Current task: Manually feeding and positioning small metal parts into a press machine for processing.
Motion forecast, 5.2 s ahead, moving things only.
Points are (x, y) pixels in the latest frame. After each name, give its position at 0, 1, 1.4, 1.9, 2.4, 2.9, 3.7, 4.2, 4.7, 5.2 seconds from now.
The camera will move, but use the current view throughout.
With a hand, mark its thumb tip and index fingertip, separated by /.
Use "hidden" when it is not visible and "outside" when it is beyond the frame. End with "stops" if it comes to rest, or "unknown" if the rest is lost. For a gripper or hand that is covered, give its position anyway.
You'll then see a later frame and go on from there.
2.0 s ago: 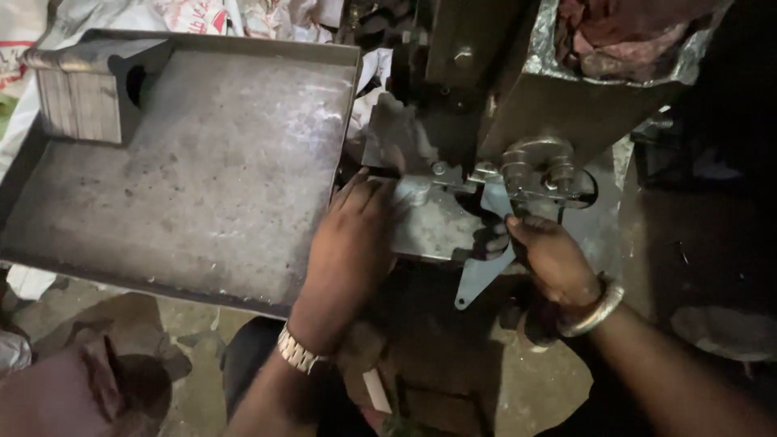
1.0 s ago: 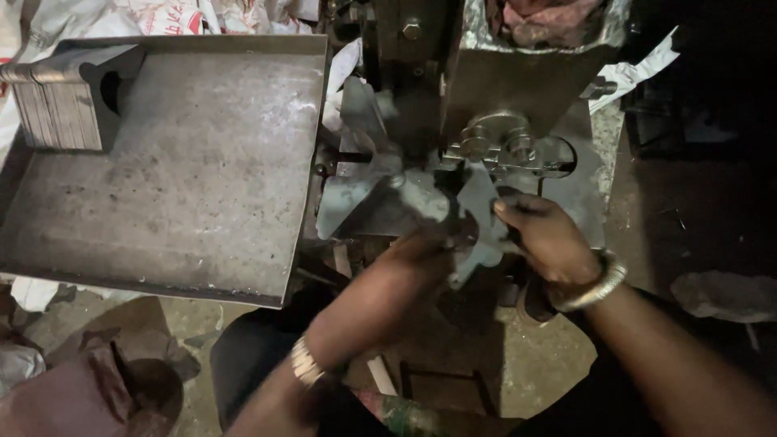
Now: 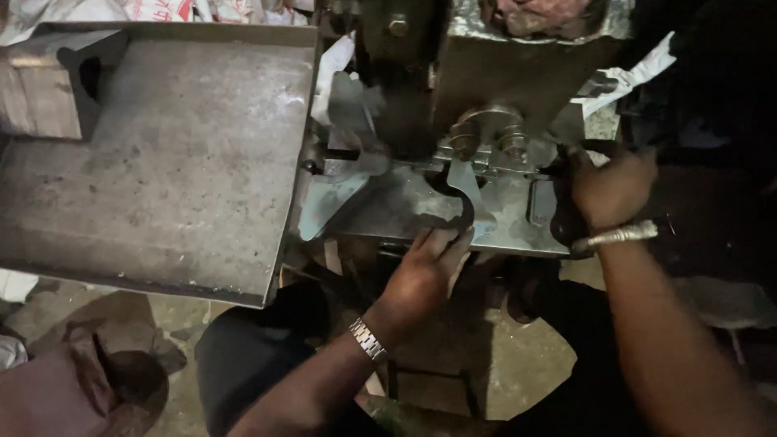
flat notched metal plate: (566, 164) (553, 195) (553, 195) (553, 195) (553, 195) hidden hidden hidden hidden hidden
flat notched metal plate: (474, 212) (454, 244) (461, 221) (464, 224) (558, 222) (569, 159) (564, 183) (564, 183) (564, 183) hidden
flat notched metal plate: hidden hidden (351, 137) (365, 152) (475, 208) (477, 208) (467, 253) (457, 224) (472, 237) (582, 184)
flat notched metal plate: hidden hidden hidden hidden hidden hidden hidden (355, 133) (453, 215) (475, 206)
left hand: (454, 266)/(469, 230) (431, 258)/(418, 207) (335, 215)/(328, 164) (373, 246)/(376, 213) (461, 261)/(467, 230) (451, 266)/(467, 227) (389, 227)/(378, 182) (344, 207)/(343, 165) (418, 279)/(425, 252) (446, 268)/(459, 242)
right hand: (572, 153)/(601, 147) (491, 262)/(482, 246) (476, 190)/(464, 206) (479, 192)/(469, 205) (586, 200)/(585, 203) (575, 147)/(595, 143) (484, 252)/(477, 256) (475, 189)/(467, 210) (489, 206)/(480, 213) (601, 174)/(611, 177)

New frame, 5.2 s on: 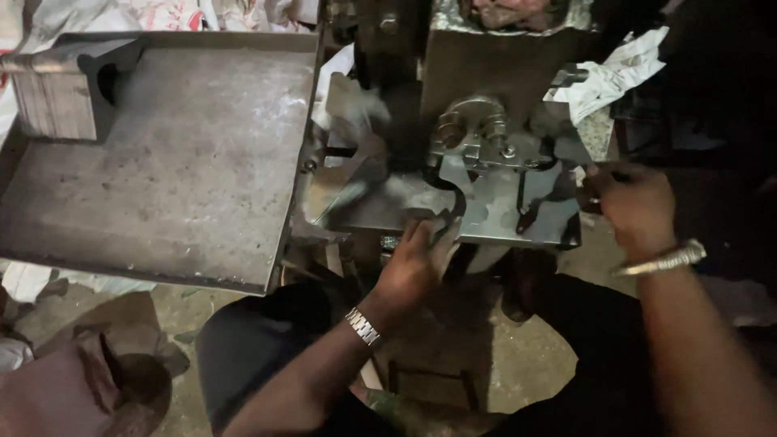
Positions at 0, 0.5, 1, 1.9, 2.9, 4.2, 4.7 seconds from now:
flat notched metal plate: (568, 180) (556, 154) (538, 184) (538, 184) hidden hidden hidden
flat notched metal plate: (467, 200) (469, 198) (448, 250) (444, 222) (543, 165) (519, 183) (519, 183)
rust-spotted notched metal plate: hidden hidden hidden (359, 135) (463, 202) (473, 213) (454, 255)
left hand: (441, 261)/(453, 235) (448, 255)/(457, 219) (449, 280)/(450, 230) (350, 200)/(353, 157) (448, 251)/(453, 219) (460, 268)/(466, 238) (444, 272)/(433, 210)
right hand: (588, 171)/(597, 175) (572, 141)/(591, 127) (477, 264)/(469, 243) (471, 188)/(463, 209) (561, 139)/(576, 134) (513, 198)/(535, 181) (475, 266)/(466, 251)

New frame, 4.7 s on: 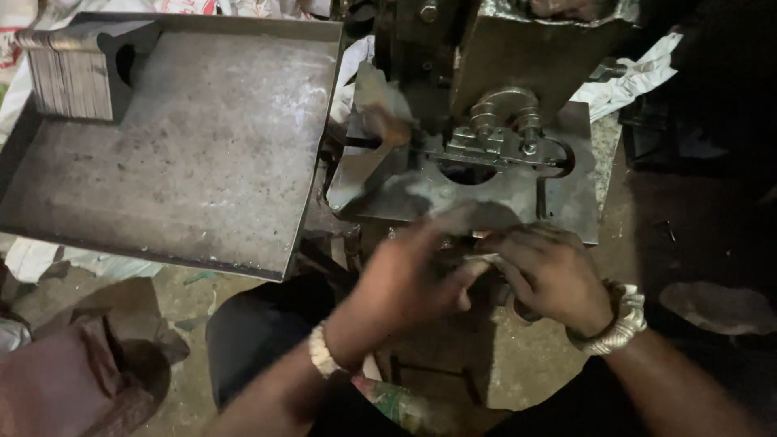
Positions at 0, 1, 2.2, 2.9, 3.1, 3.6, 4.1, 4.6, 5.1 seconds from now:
rust-spotted notched metal plate: (480, 249) (481, 212) (577, 177) (577, 177) (577, 177) (577, 177) (577, 177) hidden hidden
rust-spotted notched metal plate: (388, 127) (404, 140) (496, 197) (472, 221) (484, 226) (476, 213) (526, 231) (575, 166) (574, 180)
flat notched metal plate: hidden hidden hidden hidden (391, 120) (393, 125) (488, 200) (494, 189) (493, 192)
left hand: (471, 265)/(463, 201) (396, 209)/(403, 168) (478, 245)/(479, 213) (428, 217)/(429, 173) (368, 197)/(370, 159) (386, 194)/(388, 152) (465, 249)/(475, 215) (478, 244)/(479, 212) (478, 247)/(485, 215)
right hand: (497, 262)/(490, 247) (494, 180)/(486, 199) (606, 152)/(623, 133) (495, 242)/(492, 239) (499, 196)/(482, 216) (487, 180)/(480, 202) (559, 217)/(550, 209) (586, 147)/(599, 141) (507, 229)/(503, 190)

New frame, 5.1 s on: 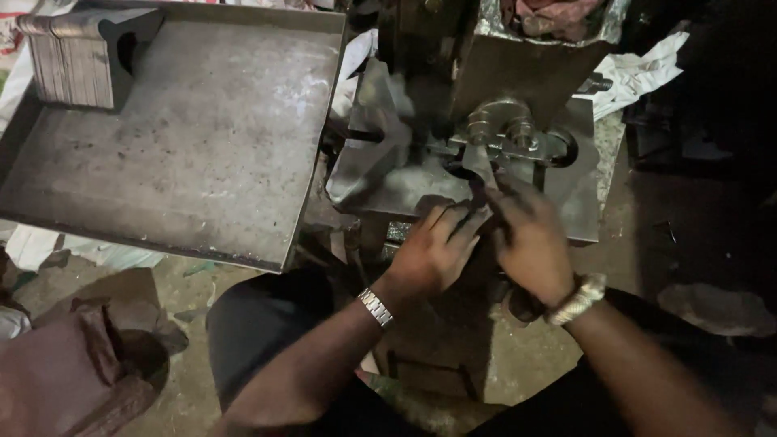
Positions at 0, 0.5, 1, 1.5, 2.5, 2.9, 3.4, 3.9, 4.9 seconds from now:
flat notched metal plate: (488, 188) (471, 234) (465, 204) (474, 220) (578, 167) (578, 167) (578, 167) (578, 167) hidden
flat notched metal plate: hidden hidden (381, 113) (464, 194) (490, 184) (483, 199) (475, 236) (477, 205) (581, 191)
flat notched metal plate: hidden hidden hidden hidden hidden hidden hidden (390, 119) (490, 187)
left hand: (474, 242)/(481, 211) (385, 186)/(383, 142) (372, 174)/(372, 137) (445, 240)/(454, 208) (476, 237)/(477, 208) (470, 245)/(476, 217) (409, 199)/(396, 154) (364, 187)/(369, 142) (474, 238)/(481, 208)
right hand: (503, 224)/(499, 185) (489, 224)/(483, 225) (491, 178)/(485, 199) (503, 192)/(499, 204) (551, 169)/(569, 150) (530, 209)/(534, 184) (491, 235)/(485, 230) (496, 179)/(495, 200) (615, 178)/(614, 174)

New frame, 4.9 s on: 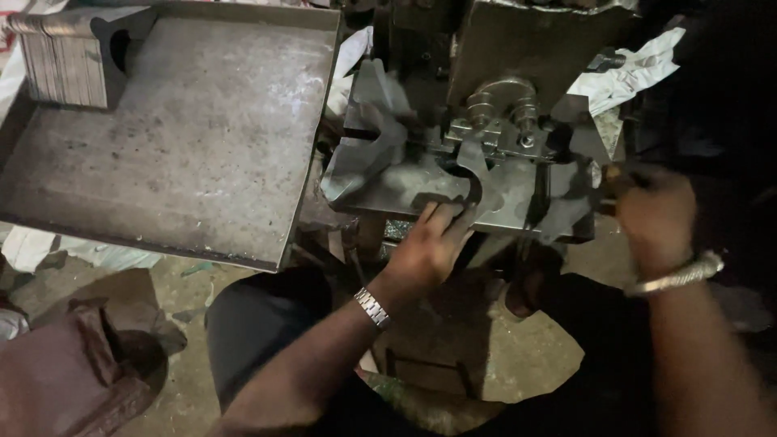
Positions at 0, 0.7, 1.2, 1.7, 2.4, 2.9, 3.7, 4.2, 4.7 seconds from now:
flat notched metal plate: (575, 188) (560, 174) (560, 174) (560, 174) (560, 174) hidden hidden hidden hidden
flat notched metal plate: (483, 186) (478, 191) (453, 222) (458, 212) (456, 207) (534, 220) (549, 178) stops
flat notched metal plate: hidden hidden hidden (365, 120) (426, 184) (481, 187) (477, 185) (482, 236) (472, 206)
left hand: (469, 237)/(474, 207) (468, 239)/(470, 208) (421, 220)/(417, 178) (351, 183)/(347, 142) (406, 239)/(417, 205) (464, 239)/(472, 207) (464, 237)/(466, 205) (463, 245)/(459, 206) (357, 188)/(363, 153)
right hand: (610, 175)/(609, 171) (524, 210)/(515, 179) (488, 237)/(483, 225) (482, 185)/(471, 205) (477, 174)/(474, 188) (564, 190)/(563, 186) (587, 145)/(594, 140) (494, 249)/(484, 226) (493, 181)/(483, 191)

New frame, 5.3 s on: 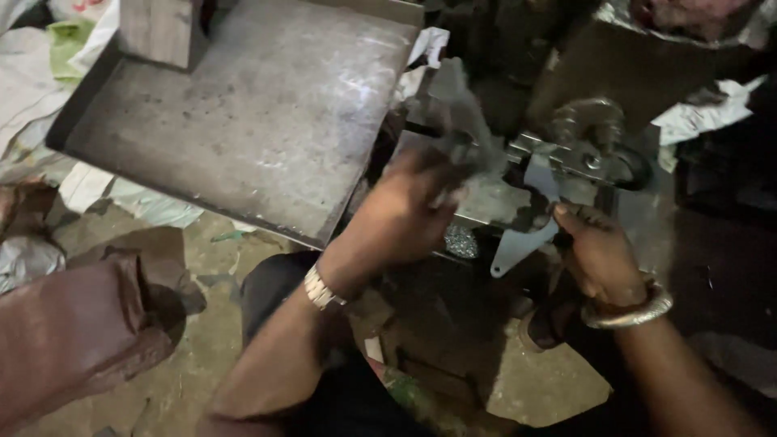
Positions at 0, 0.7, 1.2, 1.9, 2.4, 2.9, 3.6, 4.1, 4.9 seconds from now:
flat notched metal plate: (537, 221) (639, 201) hidden hidden (653, 216) (653, 216) hidden hidden hidden
flat notched metal plate: (471, 127) (551, 201) (563, 220) (571, 233) (537, 220) (545, 219) (651, 208) (661, 182) (661, 182)
flat notched metal plate: hidden hidden hidden hidden (468, 118) (529, 199) (548, 201) (548, 199) (537, 220)
left hand: (459, 198)/(476, 163) (510, 253)/(535, 227) (541, 267)/(558, 232) (447, 181)/(449, 164) (438, 163)/(449, 137) (504, 257)/(528, 219) (526, 251)/(534, 220) (522, 254)/(538, 218) (436, 162)/(442, 130)
right hand: (561, 206)/(544, 225) (672, 189)/(683, 189) (542, 172)/(549, 166) (564, 211)/(564, 205) (561, 199)/(549, 211) (559, 200)/(550, 205) (680, 180)/(689, 180) (600, 221)/(604, 199) (560, 202)/(545, 219)

